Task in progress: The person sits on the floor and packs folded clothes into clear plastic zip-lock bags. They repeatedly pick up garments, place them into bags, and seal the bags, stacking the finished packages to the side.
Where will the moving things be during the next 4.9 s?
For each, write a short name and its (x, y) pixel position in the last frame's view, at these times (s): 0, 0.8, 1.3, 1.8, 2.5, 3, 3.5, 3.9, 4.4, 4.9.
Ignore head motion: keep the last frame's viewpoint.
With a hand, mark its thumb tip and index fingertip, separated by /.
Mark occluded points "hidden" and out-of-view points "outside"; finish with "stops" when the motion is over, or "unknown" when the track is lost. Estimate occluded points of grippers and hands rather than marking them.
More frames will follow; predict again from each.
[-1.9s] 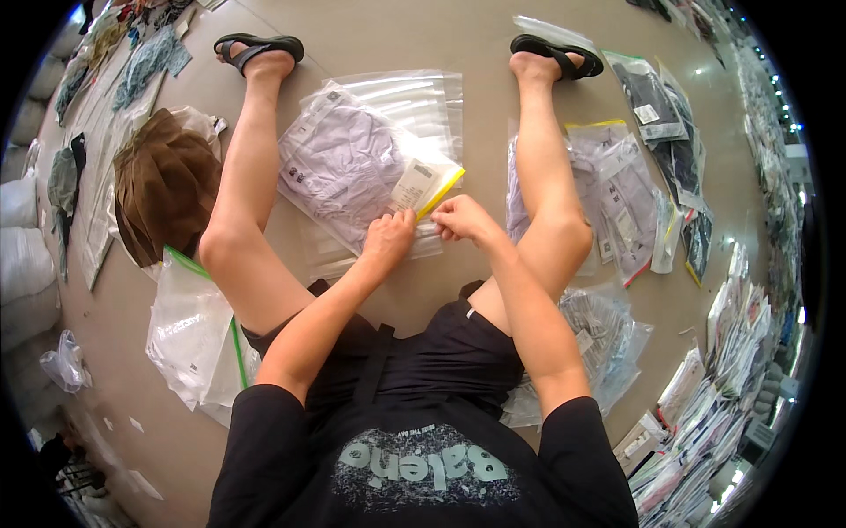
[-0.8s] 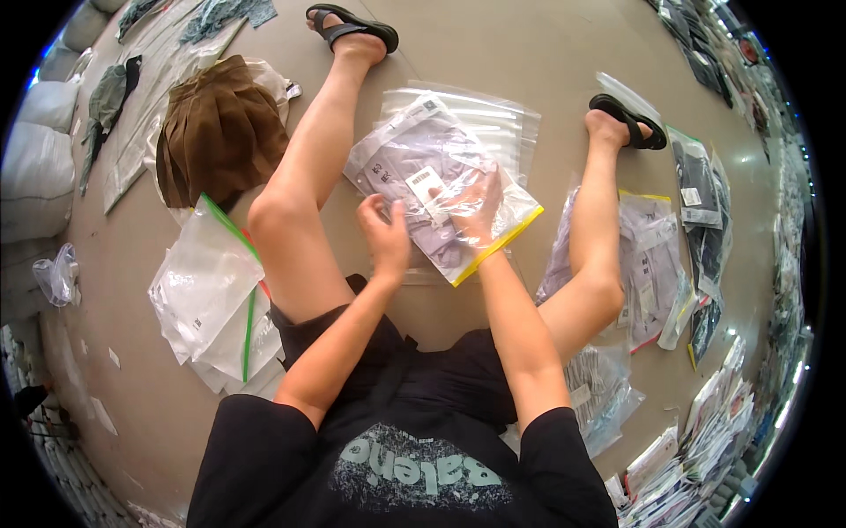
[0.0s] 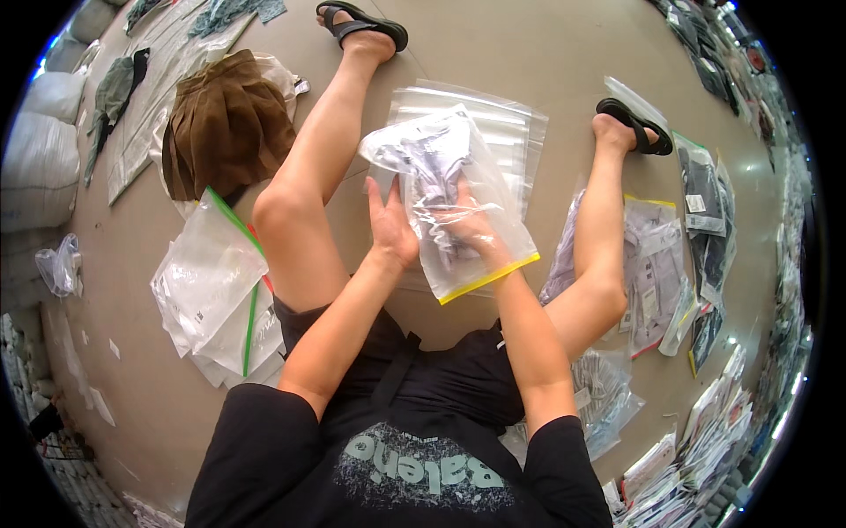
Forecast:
zip bag with yellow strip: (452, 205) (201, 271) (229, 313) stops
lavender garment: (439, 178) (463, 235) (508, 243) (494, 357) (503, 319) (514, 332) (497, 342) (503, 336) (486, 353) (463, 355)
clear zip-lock bag: (432, 247) (432, 247) (432, 247) (453, 229) (444, 245) (469, 264) (479, 269) (478, 268) (476, 279) (451, 255)
left hand: (373, 176)/(418, 168) (171, 314)/(179, 309) (386, 304)/(382, 299) (456, 270)/(460, 265) (451, 303)/(443, 296) (455, 318)/(468, 316) (470, 332)/(462, 330) (409, 293)/(412, 288) (422, 299)/(425, 297) (402, 191)/(412, 195)
right hand: (421, 213)/(452, 168) (489, 294)/(487, 243) (572, 296)/(556, 260) (532, 362)/(510, 338) (513, 341)/(503, 317) (513, 345)/(511, 327) (499, 358)/(497, 348) (515, 354)/(511, 343) (496, 368)/(477, 349) (483, 368)/(458, 341)

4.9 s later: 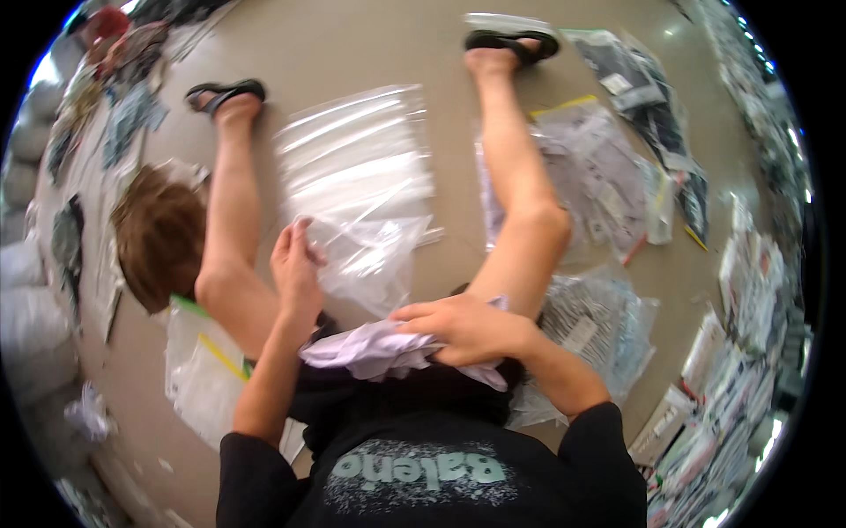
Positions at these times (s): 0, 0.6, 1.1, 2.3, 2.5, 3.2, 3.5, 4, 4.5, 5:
lavender garment: (397, 346) (403, 287) (401, 264) (359, 175) (369, 184) (370, 179) (374, 185) (334, 193) (563, 58) (505, 215)
clear zip-lock bag: (370, 257) (360, 195) (352, 211) (374, 181) (380, 190) (373, 191) (375, 194) (337, 198) (582, 68) (470, 207)
lavender garment: (612, 183) (612, 183) (612, 183) (612, 183) (612, 183) (612, 183) (612, 183) (612, 183) (612, 183) (608, 166)
left hand: (298, 225)/(311, 223) (305, 235)/(308, 219) (381, 258)/(386, 236) (331, 264)/(331, 255) (332, 269)/(328, 255) (387, 266)/(385, 266) (335, 225)/(319, 215) (315, 180)/(309, 147) (338, 192)/(335, 171) (342, 233)/(340, 210)
right hand: (439, 347)/(399, 333) (469, 310)/(442, 295) (415, 298)/(414, 259) (385, 237)/(381, 214) (432, 232)/(441, 232) (446, 246)/(456, 250) (457, 253)/(456, 252) (399, 182)/(424, 165) (648, 72)/(647, 58) (601, 201)/(616, 181)

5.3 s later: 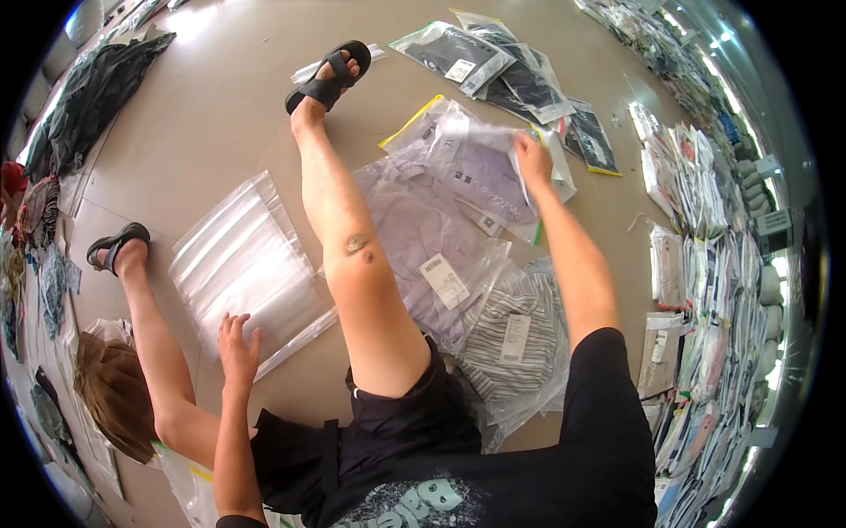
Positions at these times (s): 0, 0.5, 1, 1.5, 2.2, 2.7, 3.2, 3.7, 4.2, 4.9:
zip bag with red strip: (482, 161) (221, 231) (230, 303) (231, 307) (224, 315) (214, 323) (245, 315) (245, 315) (241, 325) (177, 414)
lavender garment: (486, 162) (221, 221) (224, 299) (226, 302) (224, 309) (221, 310) (255, 301) (255, 300) (251, 298) (266, 388)
left hand: (254, 332)/(245, 317) (208, 324)/(241, 293) (286, 342)/(295, 343) (291, 360)/(297, 375) (297, 332)/(287, 335) (286, 336)/(277, 336) (222, 339)/(234, 327) (210, 339)/(227, 300) (203, 337)/(230, 299) (137, 402)/(140, 380)
right hand: (509, 139)/(511, 132) (204, 238)/(222, 223) (293, 333)/(303, 345) (295, 304)/(306, 316) (300, 267)/(309, 277) (253, 307)/(242, 271) (260, 293)/(269, 249) (253, 282)/(261, 251) (241, 324)/(241, 278) (260, 382)/(243, 357)

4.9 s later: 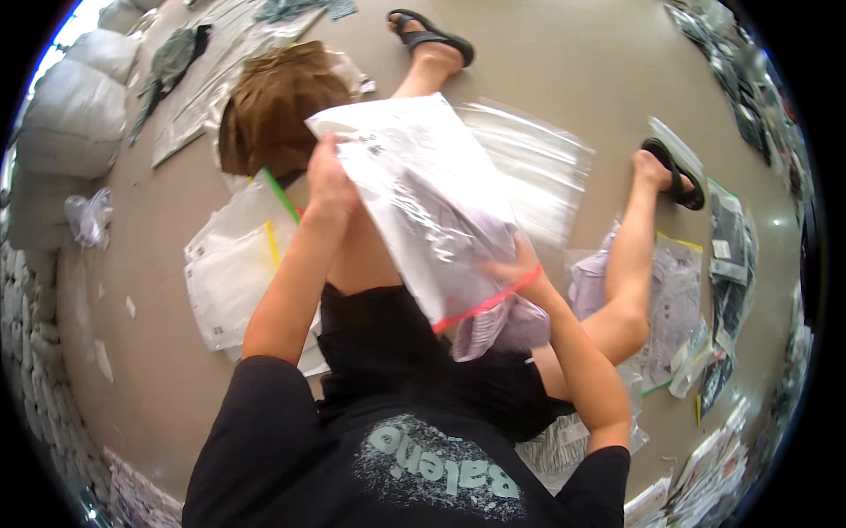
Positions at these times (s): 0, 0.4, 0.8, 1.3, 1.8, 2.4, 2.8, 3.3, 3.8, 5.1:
zip bag with red strip: (426, 205) (251, 229) (251, 261) (334, 259) stops
lavender garment: (465, 271) (473, 340) (466, 378) (535, 377) (528, 372) (531, 334) (543, 344) (539, 350) (532, 354) (493, 298)
clear zip-lock bag: (522, 238) (522, 238) (522, 238) (496, 257) (500, 258) (530, 259) (545, 287) (544, 290) (535, 280) (548, 248)
left hand: (328, 135)/(353, 129) (187, 268)/(198, 261) (247, 339)/(246, 350) (492, 285)/(498, 280) (498, 303)/(505, 299) (502, 289)/(503, 283) (485, 318)/(480, 310) (496, 324)/(499, 322) (452, 291)/(453, 289) (445, 183)/(456, 175)
right hand: (479, 265)/(482, 234) (500, 363)/(481, 330) (490, 419)/(476, 371) (566, 399)/(548, 367) (558, 387)/(540, 363) (539, 345)/(537, 335) (518, 354)/(522, 353) (519, 358)/(522, 358) (529, 362)/(530, 356) (511, 329)/(503, 299)

